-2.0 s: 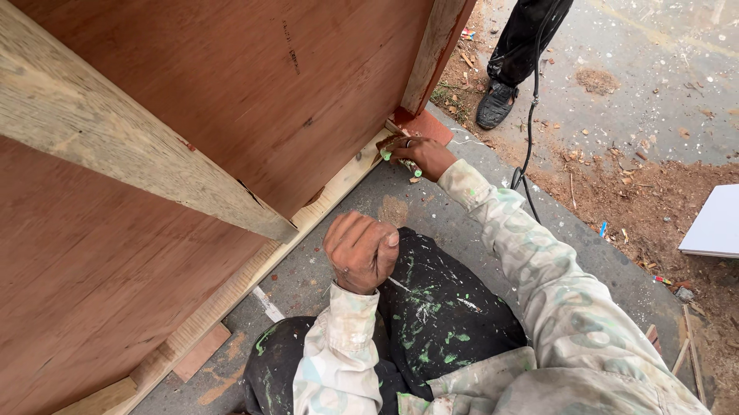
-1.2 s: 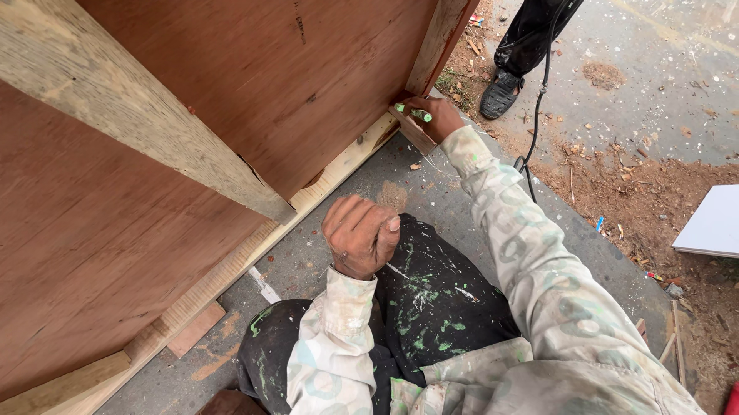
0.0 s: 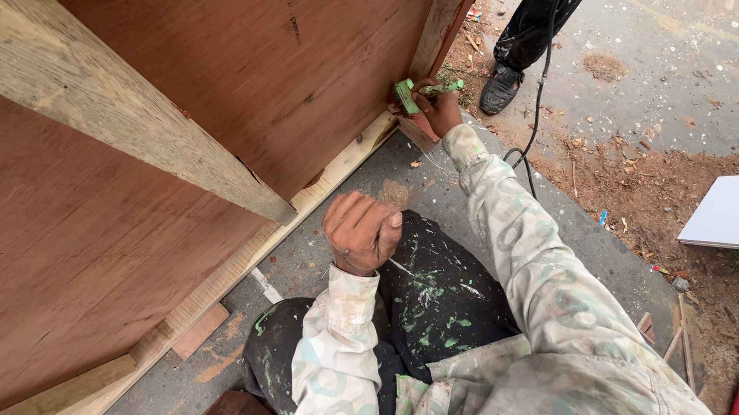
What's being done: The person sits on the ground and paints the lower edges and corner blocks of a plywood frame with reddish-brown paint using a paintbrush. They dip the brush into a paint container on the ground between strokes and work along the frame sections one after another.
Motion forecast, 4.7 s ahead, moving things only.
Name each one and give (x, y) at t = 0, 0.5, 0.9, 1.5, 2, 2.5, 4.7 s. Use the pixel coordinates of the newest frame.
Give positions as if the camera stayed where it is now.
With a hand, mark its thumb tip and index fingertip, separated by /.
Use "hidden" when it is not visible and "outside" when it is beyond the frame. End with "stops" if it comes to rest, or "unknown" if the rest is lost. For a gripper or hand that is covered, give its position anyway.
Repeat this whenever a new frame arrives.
green-handled paintbrush: (417, 93) (429, 108) (421, 111) (456, 102) (465, 124) (466, 118) outside
left hand: (400, 209)/(389, 215) (405, 205)/(395, 212) (395, 209)/(387, 216) (395, 211)/(386, 219) (392, 214)/(384, 222) (398, 222)/(387, 228) (466, 299)/(448, 283)
right hand: (410, 92)/(413, 88) (427, 102)/(431, 92) (414, 107)/(429, 100) (447, 106)/(464, 99) (460, 130)/(460, 120) (462, 128)/(461, 118) outside

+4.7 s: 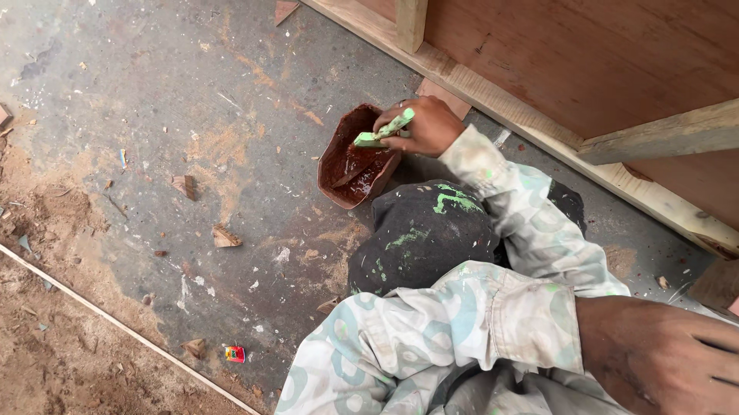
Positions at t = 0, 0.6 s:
green-handled paintbrush: (381, 134) (612, 145)
left hand: outside/(717, 398) (673, 406)/(663, 375)
right hand: (391, 145)/(383, 130) (640, 157)/(632, 155)

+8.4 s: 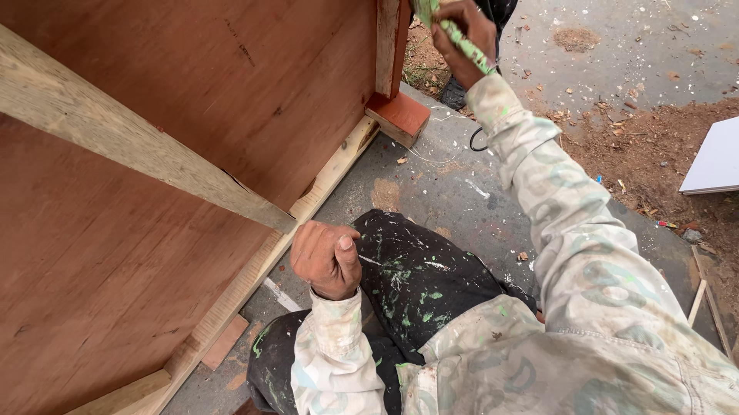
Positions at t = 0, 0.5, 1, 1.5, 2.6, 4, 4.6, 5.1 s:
green-handled paintbrush: (446, 25) outside (399, 88) (452, 3) (410, 92) (393, 124) (295, 297) (280, 249)
left hand: (345, 229)/(354, 238) (423, 204)/(427, 218) (401, 169)/(432, 184) (390, 179)/(427, 193) (397, 187)/(431, 205) (417, 189)/(445, 210) (499, 307)/(481, 292) outside
right hand: (434, 14)/(438, 12) outside (392, 87)/(387, 75) outside (405, 87)/(401, 82) (389, 131)/(387, 122) (305, 306)/(288, 305) (301, 257)/(281, 256)

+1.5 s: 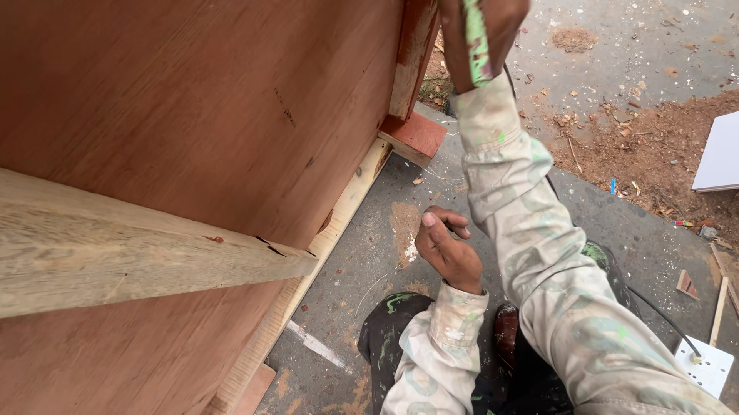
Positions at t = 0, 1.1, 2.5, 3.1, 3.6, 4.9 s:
green-handled paintbrush: (473, 25) (424, 115) (403, 144) (329, 347) (308, 296) (384, 278)
reddish-brown paint container: hidden hidden outside outside outside (379, 280)
left hand: (426, 218)/(461, 226) (436, 228)/(469, 241) (459, 229)/(484, 244) (591, 374)/(561, 352) outside (347, 293)/(344, 294)
right hand: outside (419, 110)/(414, 104) (399, 152)/(397, 142) (341, 356)/(322, 355) (330, 302)/(308, 303) (402, 279)/(385, 262)

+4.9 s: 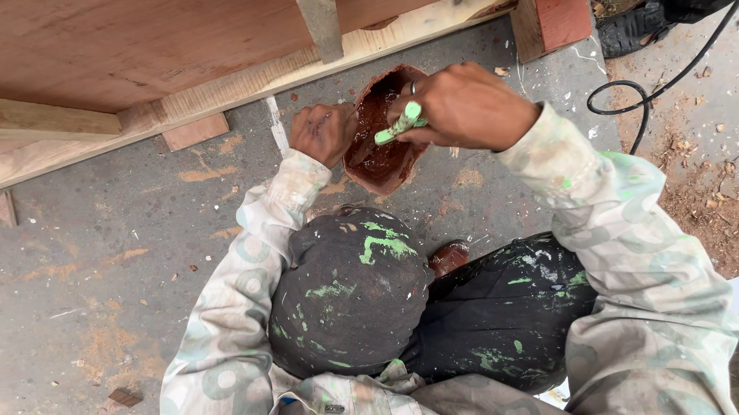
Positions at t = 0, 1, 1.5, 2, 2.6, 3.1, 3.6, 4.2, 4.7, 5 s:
green-handled paintbrush: (396, 127) outside outside outside outside outside (540, 8) outside outside outside
left hand: (348, 114)/(345, 111) (580, 319)/(638, 321) (582, 299)/(627, 291) (571, 279)/(603, 263) (578, 278)/(595, 262) (586, 277)/(599, 263) (590, 297)/(590, 266) (599, 294)/(588, 255) (607, 295)/(592, 256) (604, 289)/(587, 249)
right hand: (413, 142)/(410, 112) outside outside unknown

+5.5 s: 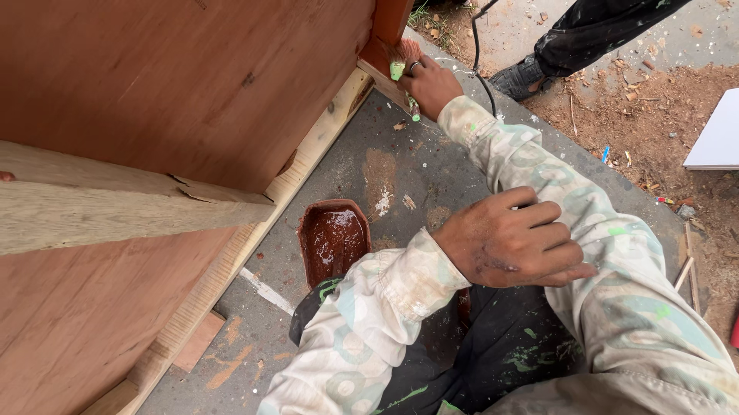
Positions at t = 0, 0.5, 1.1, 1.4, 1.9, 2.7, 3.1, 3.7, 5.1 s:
green-handled paintbrush: (403, 83) (393, 71) (377, 115) (378, 108) (358, 114) (366, 99) (379, 148) (390, 146) (377, 135)
left hand: (586, 277)/(549, 252) (594, 287)/(559, 260) (589, 295)/(550, 268) (580, 294)/(543, 268) (582, 295)/(542, 270) (591, 290)/(554, 263) (603, 298)/(562, 268) (616, 293)/(577, 265) (623, 297)/(576, 269)
right hand: (407, 78)/(397, 68) (397, 87)/(384, 84) (371, 135)/(371, 129) (370, 131)/(371, 124) (359, 130)/(362, 122) (356, 120)/(356, 113) (382, 148)/(387, 145) (384, 154)/(389, 149) (384, 146)/(385, 139)

